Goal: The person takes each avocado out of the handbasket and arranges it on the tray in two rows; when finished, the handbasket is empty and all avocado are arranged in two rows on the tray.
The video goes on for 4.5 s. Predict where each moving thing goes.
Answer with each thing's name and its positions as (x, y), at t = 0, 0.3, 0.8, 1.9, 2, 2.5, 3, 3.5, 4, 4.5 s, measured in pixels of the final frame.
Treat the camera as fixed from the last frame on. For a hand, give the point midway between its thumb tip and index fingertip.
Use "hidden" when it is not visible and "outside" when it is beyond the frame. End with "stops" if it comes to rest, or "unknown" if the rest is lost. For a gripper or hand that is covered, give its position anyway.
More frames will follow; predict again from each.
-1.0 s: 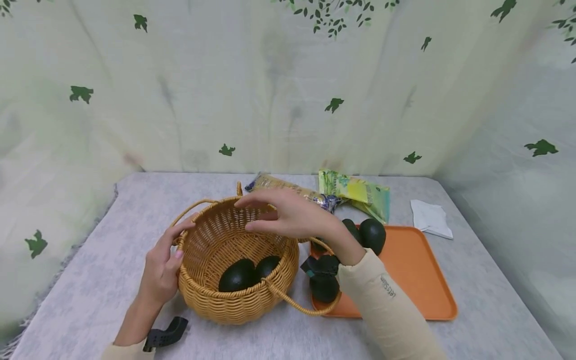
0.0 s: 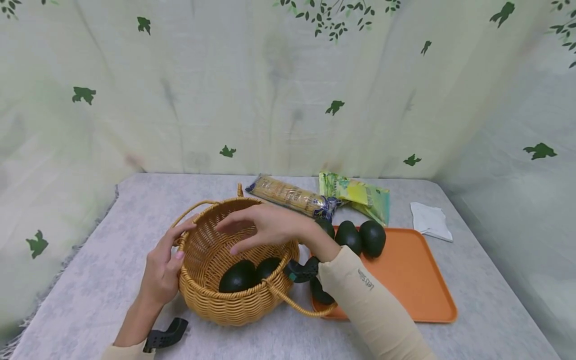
dark green avocado: (238, 277) (238, 277) (238, 277) (238, 277) (238, 277) (236, 280) (229, 281) (225, 280) stops
right hand: (216, 241) (217, 255) (219, 258) (216, 258) (218, 258) (225, 263) (221, 267) (219, 269) (217, 271) (214, 265)

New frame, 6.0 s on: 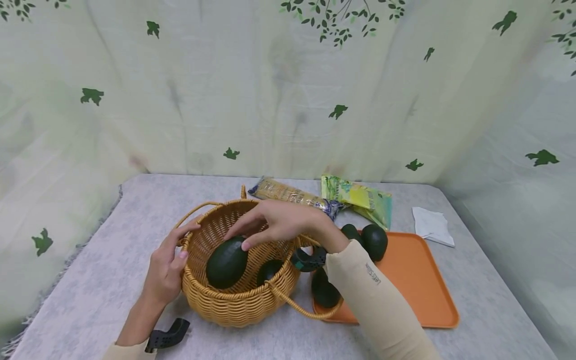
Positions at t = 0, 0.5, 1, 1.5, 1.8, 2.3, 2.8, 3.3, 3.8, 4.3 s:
dark green avocado: (227, 263) (238, 258) (243, 251) (257, 245) (267, 242) (289, 239) (312, 242) (335, 247) (352, 253) (366, 262)
right hand: (226, 243) (236, 239) (244, 234) (260, 227) (273, 225) (295, 223) (320, 226) (343, 232) (358, 239) (369, 246)

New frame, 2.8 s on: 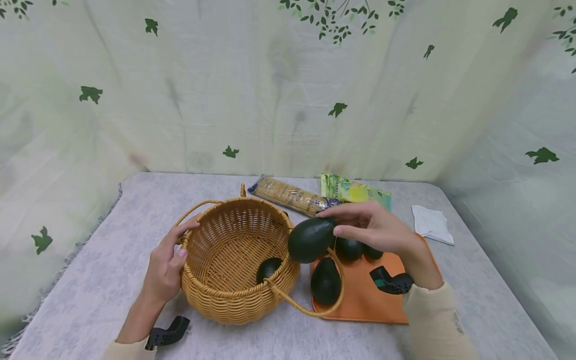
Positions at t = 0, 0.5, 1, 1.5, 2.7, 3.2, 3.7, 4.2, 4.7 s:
dark green avocado: (311, 240) (334, 246) (351, 252) (365, 259) (358, 283) (359, 286) (357, 283) (358, 282) (357, 289)
right hand: (319, 224) (342, 230) (357, 237) (368, 245) (350, 267) (348, 270) (350, 268) (351, 265) (346, 243)

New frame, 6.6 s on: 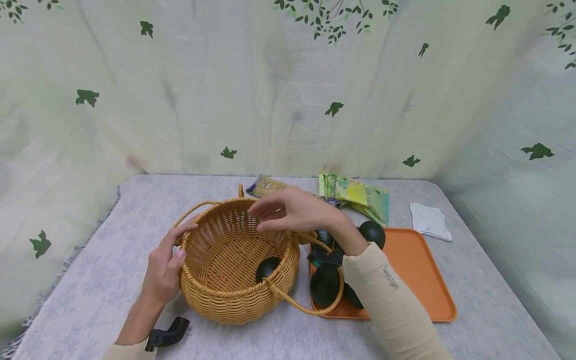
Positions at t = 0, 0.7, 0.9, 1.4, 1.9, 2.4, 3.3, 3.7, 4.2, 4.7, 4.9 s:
dark green avocado: (268, 270) (268, 270) (268, 270) (268, 270) (268, 270) (268, 270) (258, 280) (254, 281) (240, 281) (237, 281) (235, 282)
right hand: (246, 223) (231, 239) (229, 245) (231, 246) (224, 253) (229, 262) (231, 273) (227, 272) stops

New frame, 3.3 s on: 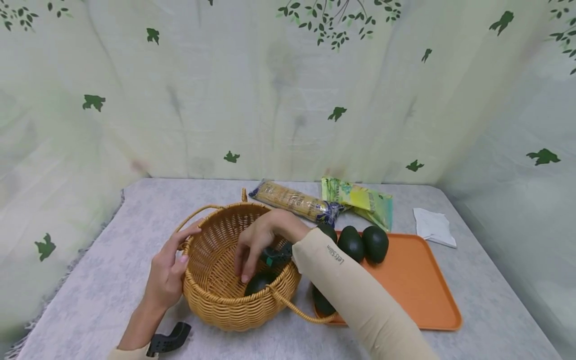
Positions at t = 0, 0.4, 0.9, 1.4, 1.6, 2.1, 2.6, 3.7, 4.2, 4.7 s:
dark green avocado: (260, 284) (256, 285) (243, 285) (239, 286) (237, 286) (233, 287) (235, 286) (228, 276) (231, 272) (238, 263)
right hand: (233, 277) (230, 276) (229, 275) (228, 276) (228, 276) (224, 279) (224, 281) (217, 266) (222, 260) (232, 245)

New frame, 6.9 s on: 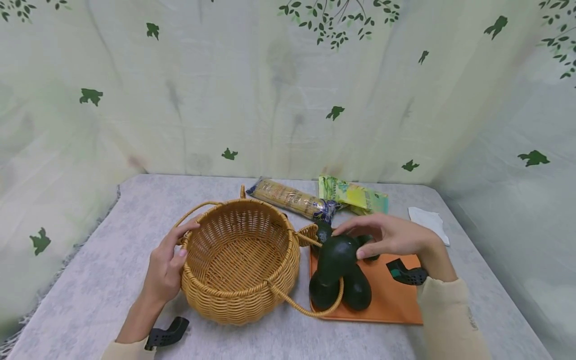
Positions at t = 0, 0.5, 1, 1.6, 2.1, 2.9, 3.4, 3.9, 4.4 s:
dark green avocado: (337, 258) (359, 264) (386, 263) (388, 283) (383, 285) stops
right hand: (337, 244) (360, 251) (387, 253) (386, 271) (380, 268) (381, 264) (380, 270) stops

